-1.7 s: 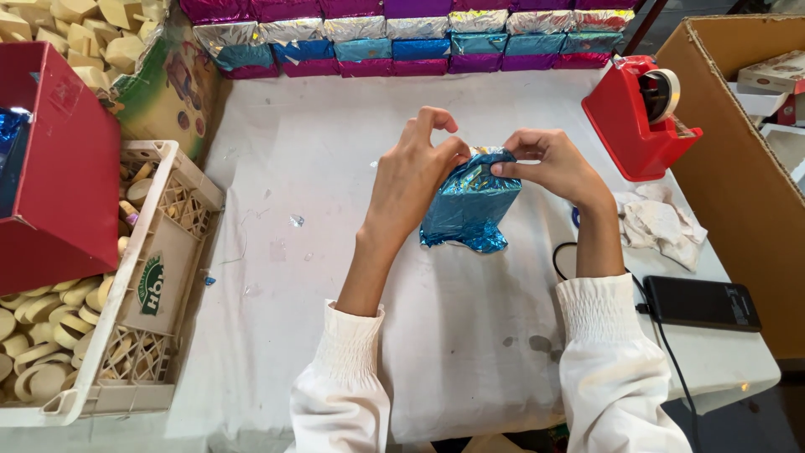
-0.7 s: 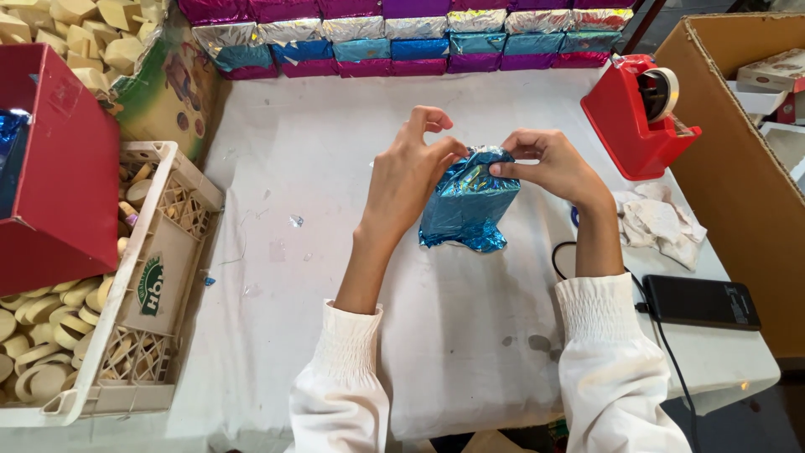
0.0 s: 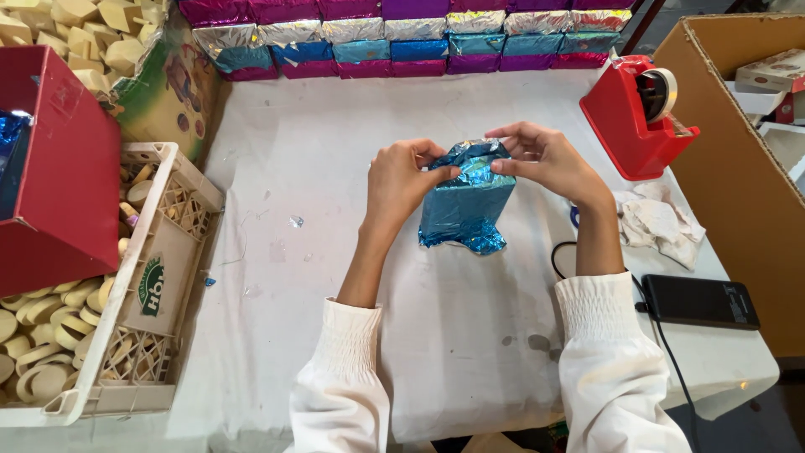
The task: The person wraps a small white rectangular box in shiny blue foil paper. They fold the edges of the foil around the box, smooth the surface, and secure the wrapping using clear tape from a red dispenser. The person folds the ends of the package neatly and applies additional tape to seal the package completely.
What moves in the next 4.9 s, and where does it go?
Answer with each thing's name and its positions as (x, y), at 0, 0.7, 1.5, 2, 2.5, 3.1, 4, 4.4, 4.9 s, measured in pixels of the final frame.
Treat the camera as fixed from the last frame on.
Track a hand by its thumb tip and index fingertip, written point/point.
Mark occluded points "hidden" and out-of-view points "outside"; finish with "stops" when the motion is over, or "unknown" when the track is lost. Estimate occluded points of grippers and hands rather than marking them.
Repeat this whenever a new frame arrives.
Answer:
left hand: (458, 173)/(444, 160) (467, 194)/(461, 152) (452, 174)/(450, 162) (451, 172)/(443, 164) (457, 169)/(445, 166) (460, 180)/(444, 145) (459, 188)/(443, 147) (460, 190)/(449, 149) (469, 187)/(459, 155)
right hand: (494, 165)/(491, 142) (496, 168)/(500, 163) (492, 170)/(490, 163) (490, 167)/(491, 162) (490, 169)/(492, 161) (485, 165)/(479, 143) (480, 184)/(477, 155) stops

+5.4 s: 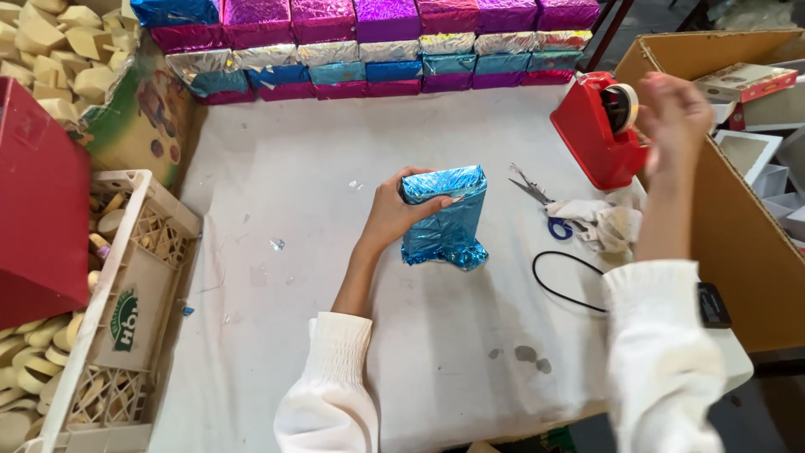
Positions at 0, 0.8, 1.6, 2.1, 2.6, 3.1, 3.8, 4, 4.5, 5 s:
strip of clear tape: hidden (646, 135) (651, 129) (647, 141) (648, 154) (596, 166) (496, 189) (459, 197) stops
right hand: (654, 80)/(653, 79) (652, 126)/(657, 139) (668, 136)/(682, 122) (652, 152)/(666, 148) (648, 153)/(666, 156) (644, 173)/(660, 170) (505, 166)/(524, 164) (457, 207)/(479, 202) (464, 197)/(483, 195) (456, 197)/(476, 206)

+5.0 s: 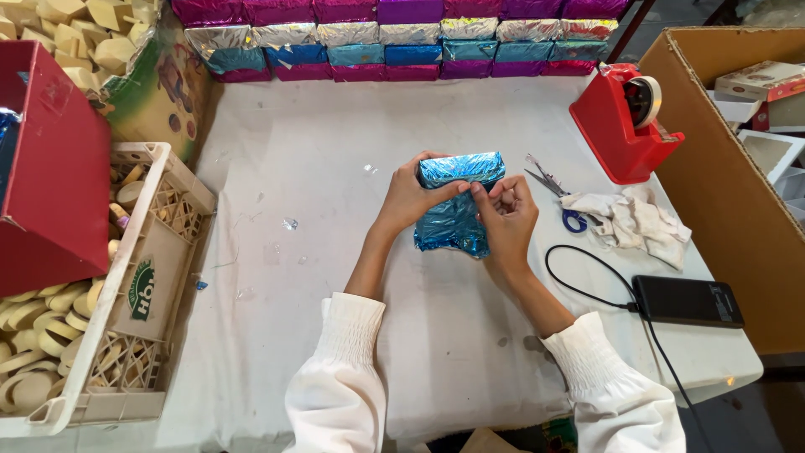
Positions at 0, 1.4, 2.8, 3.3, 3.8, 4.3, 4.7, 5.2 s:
right hand: (476, 185)/(495, 195) (481, 187)/(498, 193) (478, 190)/(496, 196) (472, 193)/(494, 198) (471, 191)/(493, 193) (477, 205)/(490, 224) (487, 201)/(473, 180) (493, 194)/(479, 172)

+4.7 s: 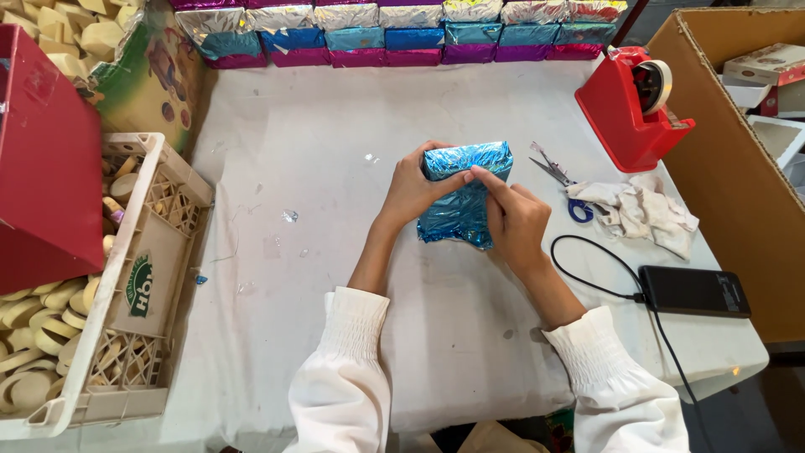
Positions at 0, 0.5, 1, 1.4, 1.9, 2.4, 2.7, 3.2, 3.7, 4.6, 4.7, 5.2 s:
box wrapped in blue foil: (463, 191) (463, 190) (436, 166) (435, 136) (467, 108) (461, 97) (470, 100) (477, 104) (488, 155) (470, 166) (473, 169) (472, 181)
left hand: (471, 176)/(455, 155) (472, 176)/(454, 154) (425, 145)/(414, 131) (358, 122)/(382, 111) (431, 145)/(413, 119) (428, 148)/(389, 130) (447, 129)/(420, 101) (469, 116)/(436, 98) (452, 183)/(444, 136) (402, 123)/(420, 132) (428, 157)/(431, 131) (475, 158)/(457, 136)
right hand: (492, 189)/(478, 167) (498, 181)/(484, 158) (474, 211)/(472, 207) (415, 232)/(420, 192) (497, 168)/(494, 147) (510, 164)/(498, 160) (507, 168)/(501, 162) (492, 173)/(492, 162) (553, 154)/(491, 171) (495, 186)/(494, 159) (497, 184)/(498, 151) (499, 179)/(502, 148)

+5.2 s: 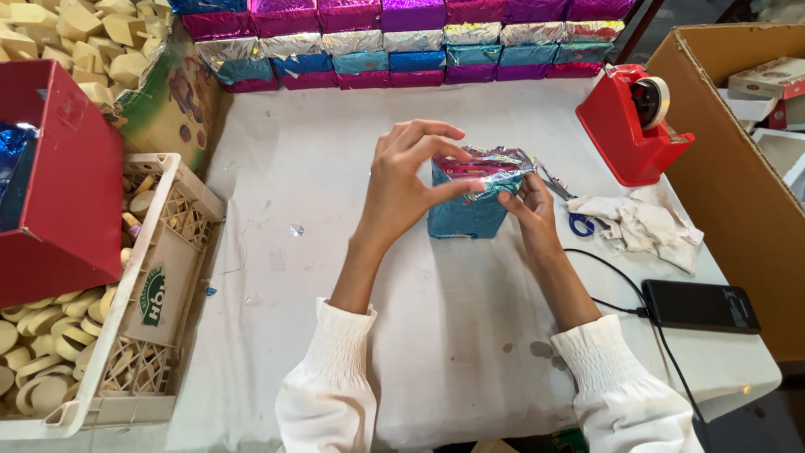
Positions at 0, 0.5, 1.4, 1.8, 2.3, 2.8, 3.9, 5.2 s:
box wrapped in blue foil: (474, 196) (492, 193) (496, 189) (495, 195) (489, 192) (487, 194) (493, 196) (486, 199)
left hand: (476, 174)/(459, 154) (511, 181)/(500, 175) (446, 183)/(446, 136) (485, 186)/(482, 176) (453, 189)/(423, 164) (458, 209)/(450, 182) (504, 195)/(489, 183) (504, 164)/(492, 167)
right hand: (501, 194)/(505, 165) (500, 195)/(509, 176) (528, 185)/(526, 156) (518, 192)/(516, 163) (522, 189)/(544, 159) (515, 196)/(533, 165) (523, 203)/(532, 165) (518, 207)/(510, 183)

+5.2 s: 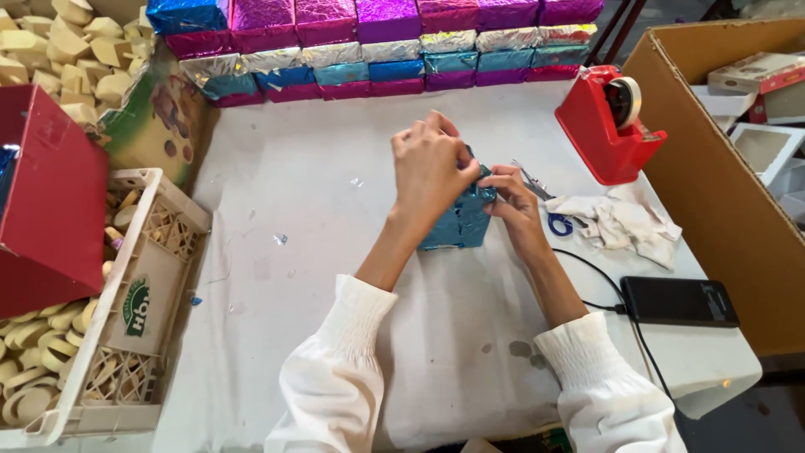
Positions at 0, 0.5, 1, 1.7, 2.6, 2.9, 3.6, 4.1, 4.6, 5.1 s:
left hand: (472, 169)/(462, 173) (474, 164)/(457, 163) (412, 203)/(419, 186) (434, 200)/(438, 179) (427, 205)/(413, 184) (436, 203)/(437, 186) (447, 196)/(440, 159) (449, 203)/(450, 187) (407, 184)/(390, 177) (446, 198)/(433, 184)
right hand: (491, 211)/(482, 187) (490, 211)/(479, 190) (497, 210)/(490, 185) (473, 213)/(486, 181) (459, 217)/(481, 184) (451, 226)/(480, 185) (464, 209)/(480, 186) (494, 205)/(481, 184) (469, 218)/(475, 184) (457, 223)/(475, 184)

